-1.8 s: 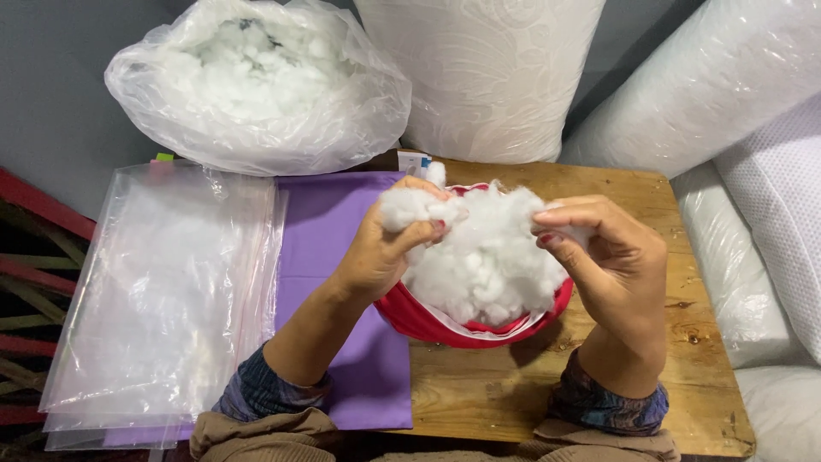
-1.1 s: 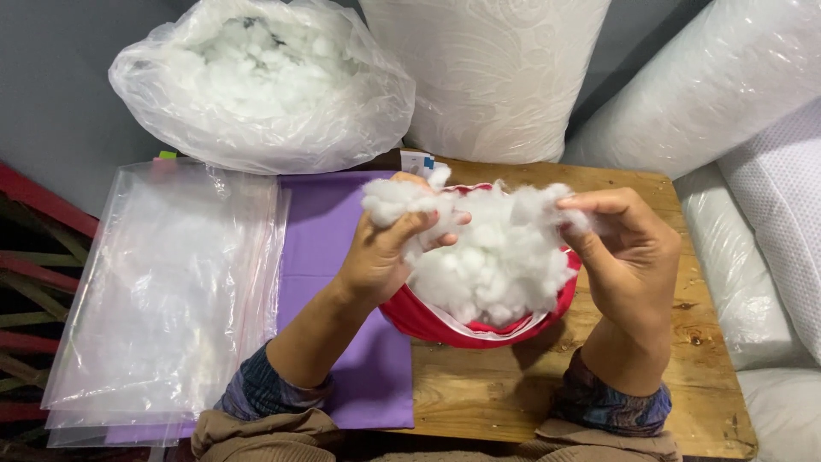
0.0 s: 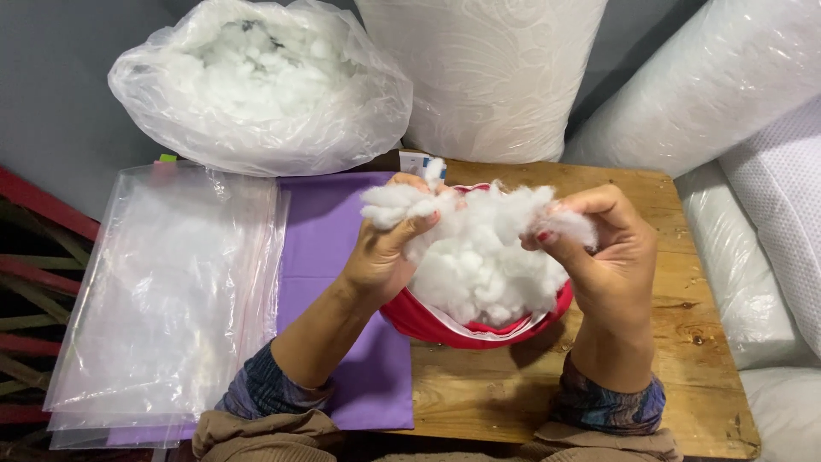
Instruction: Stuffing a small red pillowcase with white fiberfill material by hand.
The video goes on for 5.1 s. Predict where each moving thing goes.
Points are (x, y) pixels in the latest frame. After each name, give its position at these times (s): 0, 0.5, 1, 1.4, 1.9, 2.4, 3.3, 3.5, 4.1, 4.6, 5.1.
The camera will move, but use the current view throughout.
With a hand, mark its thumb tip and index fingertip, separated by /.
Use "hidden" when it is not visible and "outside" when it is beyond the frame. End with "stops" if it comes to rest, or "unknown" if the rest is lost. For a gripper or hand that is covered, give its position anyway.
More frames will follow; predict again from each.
clump of white fiberfill: (408, 207) (425, 210) (413, 207) (420, 205) (398, 203) (410, 203) (468, 218) (455, 216) (436, 210) (450, 218) (434, 229)
left hand: (435, 210)/(423, 193) (437, 211)/(427, 193) (439, 207)/(427, 189) (444, 205)/(442, 189) (428, 199)/(433, 182) (439, 206)/(436, 187) (466, 254)/(475, 211) (463, 249)/(475, 233) (443, 221)/(464, 194) (446, 221)/(450, 204) (433, 242)/(461, 227)
right hand: (522, 233)/(547, 212) (465, 243)/(473, 201) (527, 220)/(530, 207) (450, 236)/(465, 197) (523, 206)/(532, 210) (455, 254)/(443, 216) (509, 227)/(514, 202) (470, 250)/(481, 200) (565, 222)/(573, 203) (491, 251)/(497, 236) (513, 284)/(510, 266)

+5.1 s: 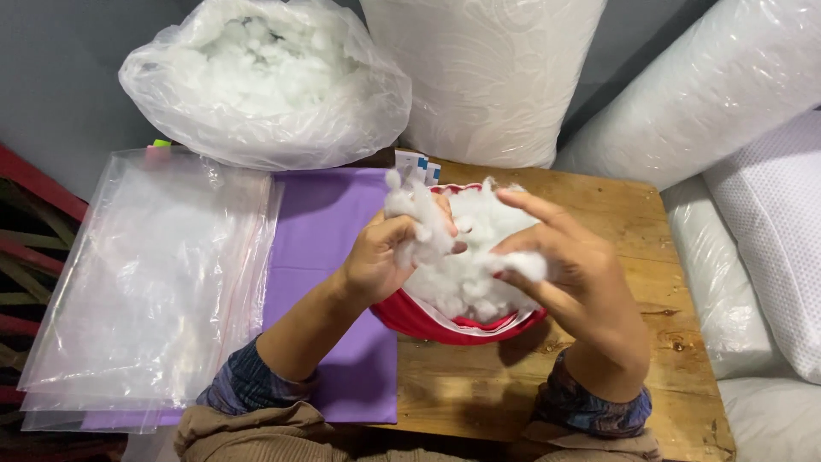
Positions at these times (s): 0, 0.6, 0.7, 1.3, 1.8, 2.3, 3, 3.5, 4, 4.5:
clump of white fiberfill: (423, 221) (443, 213) (444, 217) (454, 213) (477, 229) (466, 232) (467, 254) (510, 251) (484, 239) (503, 235)
left hand: (423, 235)/(450, 221) (431, 211)/(415, 191) (439, 216)/(424, 200) (427, 207)/(426, 198) (445, 230)/(446, 224) (455, 249)/(453, 221) (437, 237)/(438, 223) (447, 245)/(443, 228) (447, 239)/(441, 214) (430, 212)/(437, 208)
right hand: (498, 275)/(495, 258) (545, 255)/(556, 228) (521, 263)/(534, 205) (536, 235)/(537, 229) (524, 269)/(528, 205) (495, 233)/(495, 221) (496, 304)/(494, 230) (545, 261)/(534, 249) (511, 255)/(510, 240) (538, 241)/(532, 250)

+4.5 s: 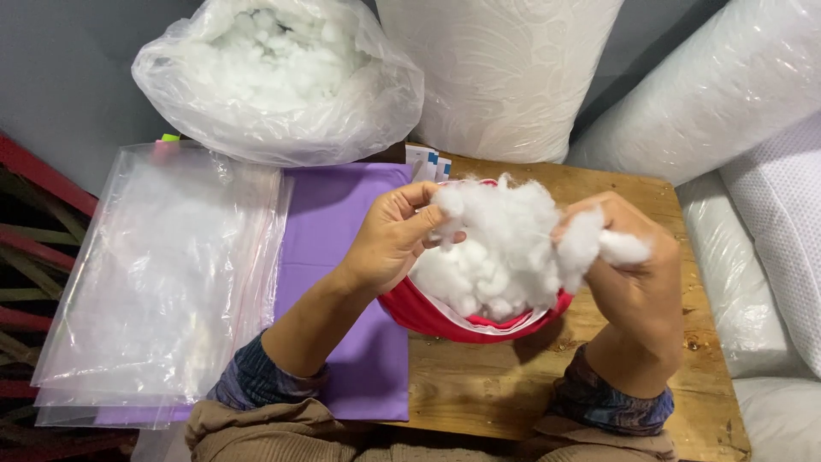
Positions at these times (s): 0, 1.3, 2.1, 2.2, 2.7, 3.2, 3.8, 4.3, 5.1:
clump of white fiberfill: (526, 231) (499, 229) (574, 253) (564, 257) (493, 226) (494, 260) (626, 281) (493, 222) hidden
left hand: (449, 207)/(456, 203) (456, 207)/(453, 195) (457, 207)/(461, 192) (457, 212)/(466, 196) (451, 236)/(485, 196) (453, 240)/(471, 191) (444, 210)/(437, 192) (486, 260)/(487, 206) (468, 283)/(459, 211)
right hand: (564, 237)/(557, 246) (514, 253)/(518, 242) (586, 267)/(592, 254) (557, 268)/(567, 255) (502, 235)/(509, 216) (480, 271)/(464, 235) (652, 291)/(629, 277) (501, 247)/(497, 200) (463, 271)/(464, 227)

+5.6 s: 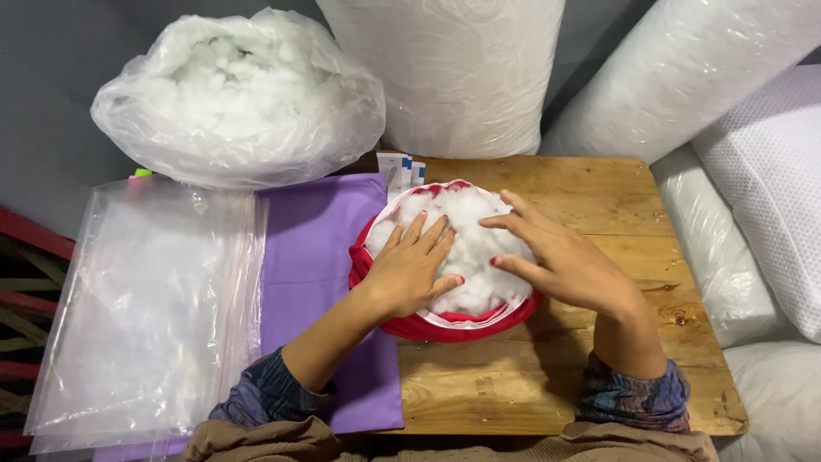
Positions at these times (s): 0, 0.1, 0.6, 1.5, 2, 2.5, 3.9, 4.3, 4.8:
clump of white fiberfill: hidden hidden hidden hidden hidden hidden (242, 84) (207, 64) (252, 118)
left hand: (460, 280)/(450, 236) (457, 285)/(439, 249) (451, 295)/(432, 272) (462, 264)/(455, 206) (443, 283)/(437, 252) (440, 263)/(436, 236) (213, 90)/(216, 99) (208, 78)/(220, 80) (228, 129)/(236, 128)
right hand: (494, 259)/(482, 222) (495, 236)/(490, 205) (453, 258)/(440, 233) (465, 261)/(454, 219) (458, 254)/(449, 220) (459, 261)/(459, 236) (272, 77)/(267, 79) (192, 62)/(192, 63) (263, 118)/(267, 116)

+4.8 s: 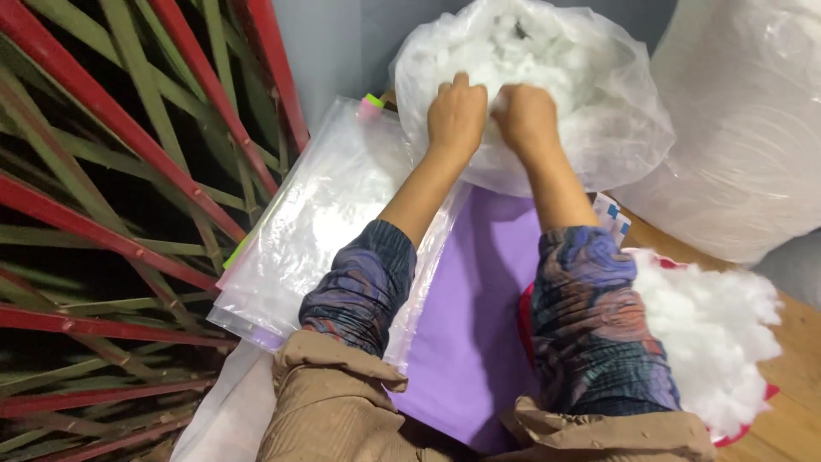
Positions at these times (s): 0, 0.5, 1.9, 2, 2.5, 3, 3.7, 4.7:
clump of white fiberfill: (491, 103) (570, 16) (726, 336) (733, 344) (742, 350) (745, 353) (711, 348) (716, 327)
left hand: (466, 103)/(472, 105) (543, 27)/(547, 13) (726, 358)/(729, 313) (724, 350)/(725, 327) (724, 355)/(719, 340) (717, 374)/(717, 346) (693, 362)/(722, 342) (704, 330)/(709, 307)
right hand: (501, 107)/(502, 106) (608, 7)/outside (755, 355)/(759, 299) (782, 359)/(753, 300) outside/(773, 294) outside/(790, 303) (730, 406)/(763, 318) outside

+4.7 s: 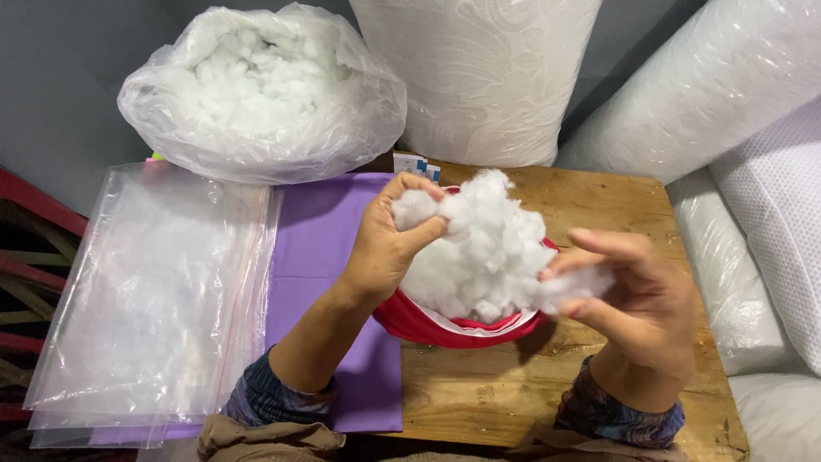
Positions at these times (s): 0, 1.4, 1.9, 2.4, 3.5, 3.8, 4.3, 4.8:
clump of white fiberfill: (443, 216) (475, 238) (473, 249) (453, 233) (460, 237) (500, 231) (464, 259) (477, 269)
left hand: (450, 223)/(438, 202) (461, 250)/(480, 207) (453, 261)/(474, 192) (441, 239)/(447, 167) (449, 250)/(469, 182) (446, 237)/(458, 176) (454, 272)/(477, 176) (442, 280)/(477, 182)
right hand: (557, 306)/(572, 230) (503, 259)/(514, 245) (487, 264)/(478, 246) (492, 280)/(487, 272) (485, 256)/(484, 239) (517, 253)/(527, 243) (465, 272)/(473, 269) (483, 280)/(474, 252)

